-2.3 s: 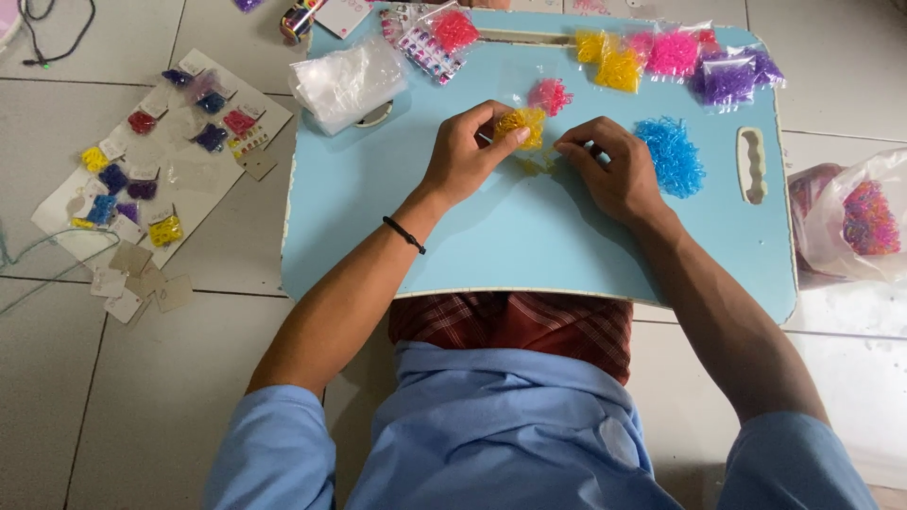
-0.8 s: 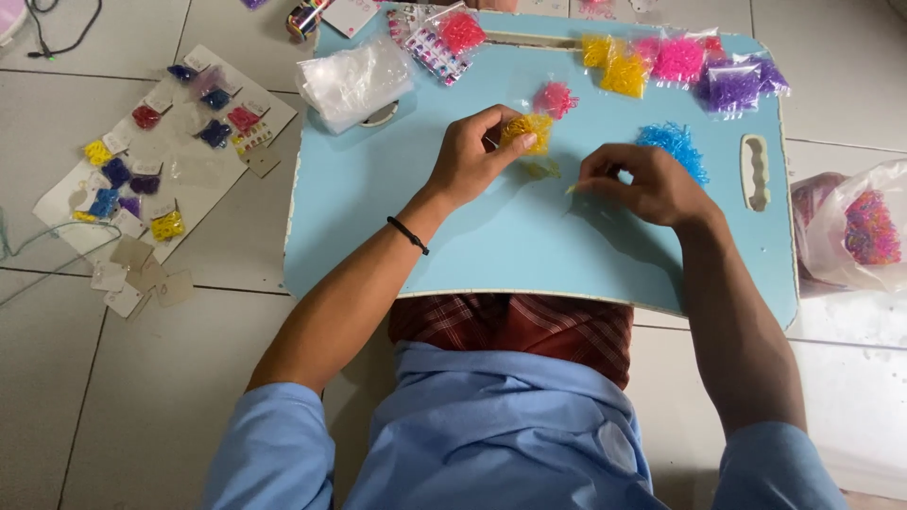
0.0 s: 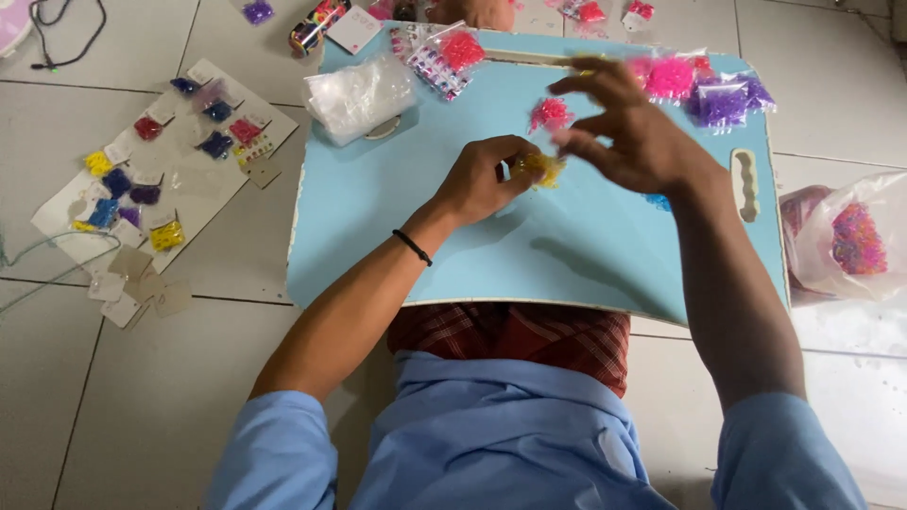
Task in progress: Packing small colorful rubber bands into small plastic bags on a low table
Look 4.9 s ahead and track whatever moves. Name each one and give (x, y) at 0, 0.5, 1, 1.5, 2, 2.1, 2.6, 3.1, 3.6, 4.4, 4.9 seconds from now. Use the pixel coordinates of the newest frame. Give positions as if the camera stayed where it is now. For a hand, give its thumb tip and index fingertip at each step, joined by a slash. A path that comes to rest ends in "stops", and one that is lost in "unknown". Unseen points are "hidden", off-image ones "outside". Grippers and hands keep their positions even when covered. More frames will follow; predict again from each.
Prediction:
small clear plastic bag of yellow rubber bands: (537, 167) (539, 164) (526, 138) (527, 137) (525, 138) (526, 139) (530, 142) (544, 172) (543, 179) (541, 184) (538, 166)
left hand: (536, 177)/(537, 160) (538, 175)/(537, 162) (527, 144)/(521, 137) (528, 143)/(521, 136) (528, 145)/(521, 138) (529, 145)/(521, 139) (529, 153)/(528, 143) (541, 183)/(538, 169) (541, 191)/(540, 175) (541, 197)/(540, 183) (538, 180)/(539, 163)
right hand: (560, 144)/(569, 150) (595, 111)/(595, 123) (550, 181)/(553, 162) (541, 181)/(546, 174) (560, 171)/(551, 157) (562, 172)/(550, 159) (571, 151)/(568, 142) (610, 121)/(612, 111) (595, 141)/(600, 134) (573, 175)/(551, 169) (620, 119)/(602, 112)

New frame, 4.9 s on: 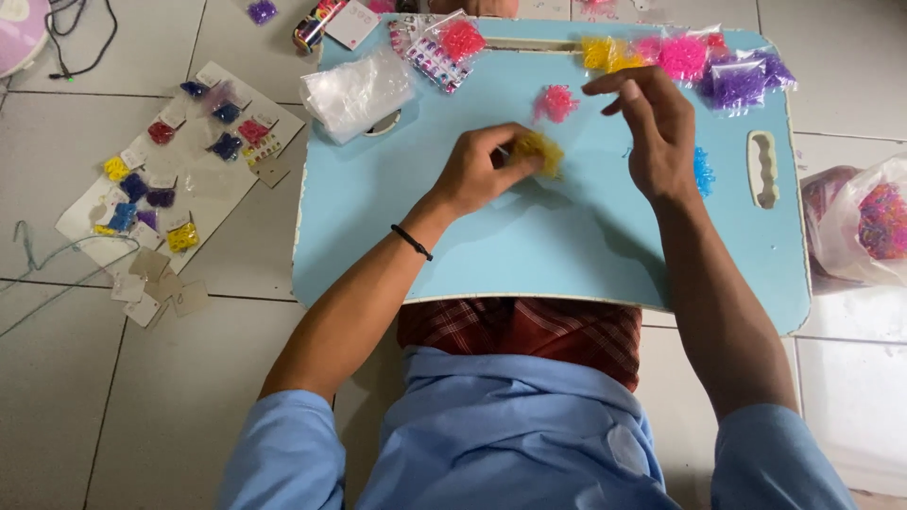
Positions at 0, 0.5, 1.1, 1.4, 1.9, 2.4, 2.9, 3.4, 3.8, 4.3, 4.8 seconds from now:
small clear plastic bag of yellow rubber bands: (537, 152) (497, 99) (496, 101) (497, 101) (495, 102) (494, 100) (492, 102) (491, 99) (505, 112) (536, 157) (538, 160)
left hand: (537, 166)/(538, 148) (501, 113)/(497, 104) (501, 114)/(496, 105) (503, 113)/(496, 103) (502, 113)/(496, 104) (499, 112)/(494, 104) (502, 109)/(491, 102) (497, 109)/(492, 104) (510, 125)/(503, 114) (534, 171)/(529, 151) (534, 172)/(530, 152)
right hand: (620, 97)/(602, 91) (568, 170)/(534, 157) (578, 161)/(541, 154) (562, 165)/(543, 151) (533, 158)/(522, 135) (529, 158)/(519, 121) (525, 153)/(519, 125) (541, 148)/(534, 129) (562, 132)/(572, 103) (600, 114)/(624, 81) (592, 126)/(589, 120)

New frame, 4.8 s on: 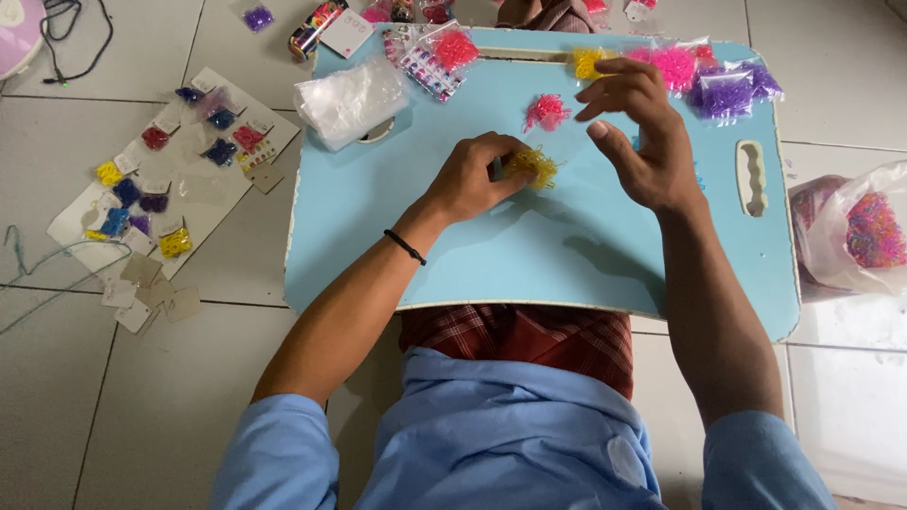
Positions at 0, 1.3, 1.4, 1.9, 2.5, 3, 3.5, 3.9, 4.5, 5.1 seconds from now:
small clear plastic bag of yellow rubber bands: (533, 167) (533, 168) (533, 170) (533, 172) (532, 173) (532, 173) (535, 172) (536, 172) (529, 156) (525, 149)
left hand: (529, 178)/(525, 159) (530, 180)/(530, 158) (533, 184)/(531, 164) (534, 185)/(533, 164) (535, 187)/(534, 166) (535, 185)/(534, 166) (535, 185)/(534, 166) (536, 185)/(536, 164) (532, 166)/(527, 153) (528, 153)/(522, 143)
right hand: (585, 134)/(582, 128) (587, 141)/(576, 157) (580, 150)/(573, 148) (577, 156)/(560, 140) (568, 163)/(552, 135) (572, 158)/(560, 167) (574, 160)/(559, 163) (573, 161)/(557, 168) (577, 154)/(563, 146) (556, 180)/(558, 175)

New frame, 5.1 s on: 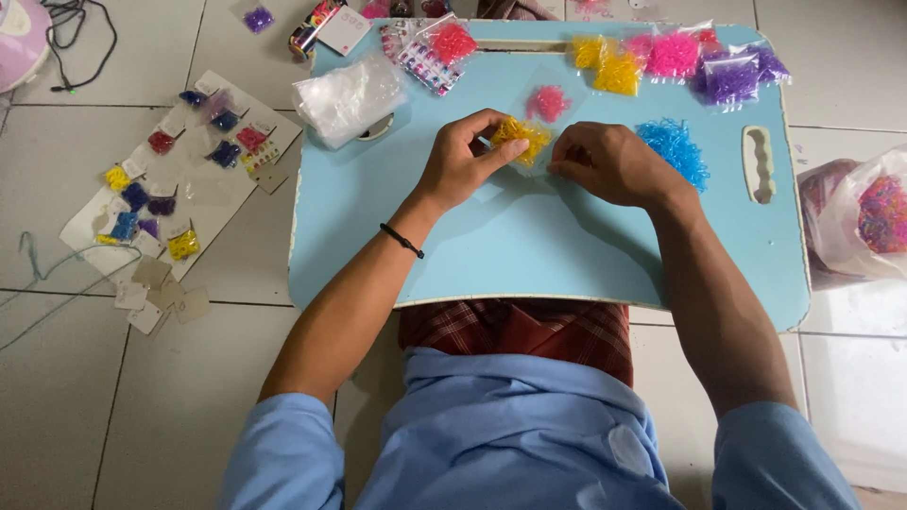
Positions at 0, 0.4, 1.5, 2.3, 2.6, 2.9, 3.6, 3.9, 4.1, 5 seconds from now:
small clear plastic bag of yellow rubber bands: (523, 140) (524, 142) (534, 163) (512, 122) stops
left hand: (526, 144)/(520, 135) (524, 153)/(523, 139) (534, 179)/(533, 159) (510, 133)/(508, 122) stops
right hand: (557, 171)/(559, 166) (578, 129)/(580, 111) (580, 135)/(571, 160) (561, 139)/(555, 129) (562, 157)/(547, 143) (572, 161)/(547, 146) (551, 178)/(537, 156) (542, 168)/(536, 147) (534, 175)/(532, 155) (538, 186)/(533, 163)

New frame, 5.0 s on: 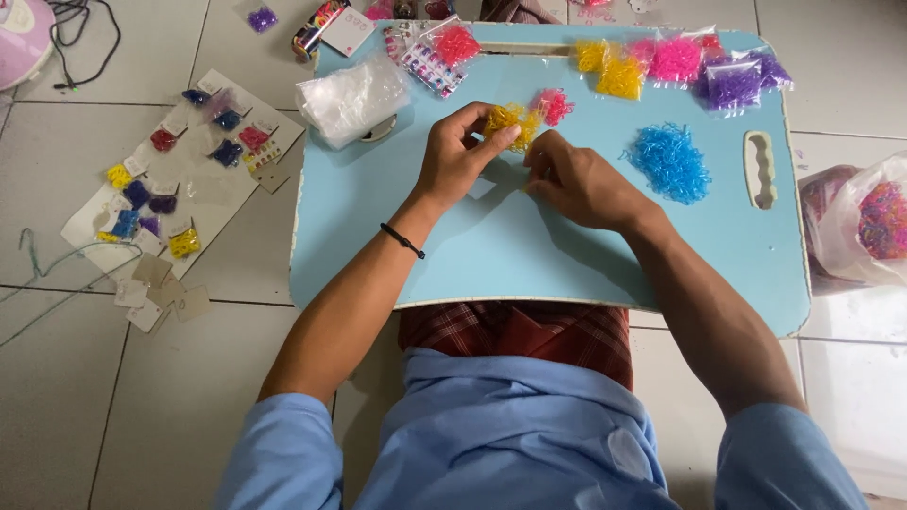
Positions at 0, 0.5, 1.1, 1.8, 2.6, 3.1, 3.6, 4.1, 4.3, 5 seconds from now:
small clear plastic bag of yellow rubber bands: (513, 126) (531, 152) (536, 162) (534, 170) (535, 151) (532, 153) (534, 158) stops
left hand: (517, 132)/(511, 123) (533, 167)/(530, 153) (538, 176)/(534, 160) (535, 183)/(535, 166) (528, 154)/(525, 142) (518, 138)/(520, 133) (516, 137)/(516, 129) (511, 145)/(517, 139) (508, 147)/(516, 139) (517, 135)/(517, 133)
right hand: (539, 186)/(534, 163) (611, 99)/(650, 76) (610, 104)/(606, 106) (572, 143)/(564, 166) (549, 153)/(551, 141) (557, 147)/(556, 138) (556, 140)/(554, 127) (560, 140)/(557, 127) (571, 141)/(558, 128) (572, 133)/(559, 127)

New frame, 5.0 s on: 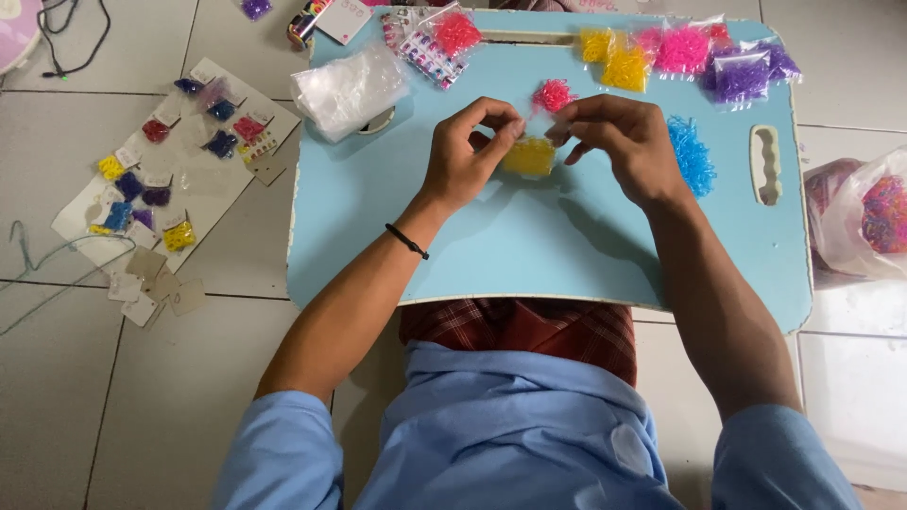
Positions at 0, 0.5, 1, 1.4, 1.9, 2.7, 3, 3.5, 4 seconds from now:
small clear plastic bag of yellow rubber bands: (530, 153) (529, 146) (530, 146) (534, 146) (534, 148) (539, 164) (542, 161) (548, 154) (549, 150)
right hand: (575, 126)/(562, 119) (562, 130)/(580, 105) (551, 139)/(553, 119) (553, 134)/(556, 123) (551, 137)/(555, 128) (555, 146)/(552, 136) (558, 142)/(557, 134) (567, 129)/(568, 127) (568, 128)/(569, 125)

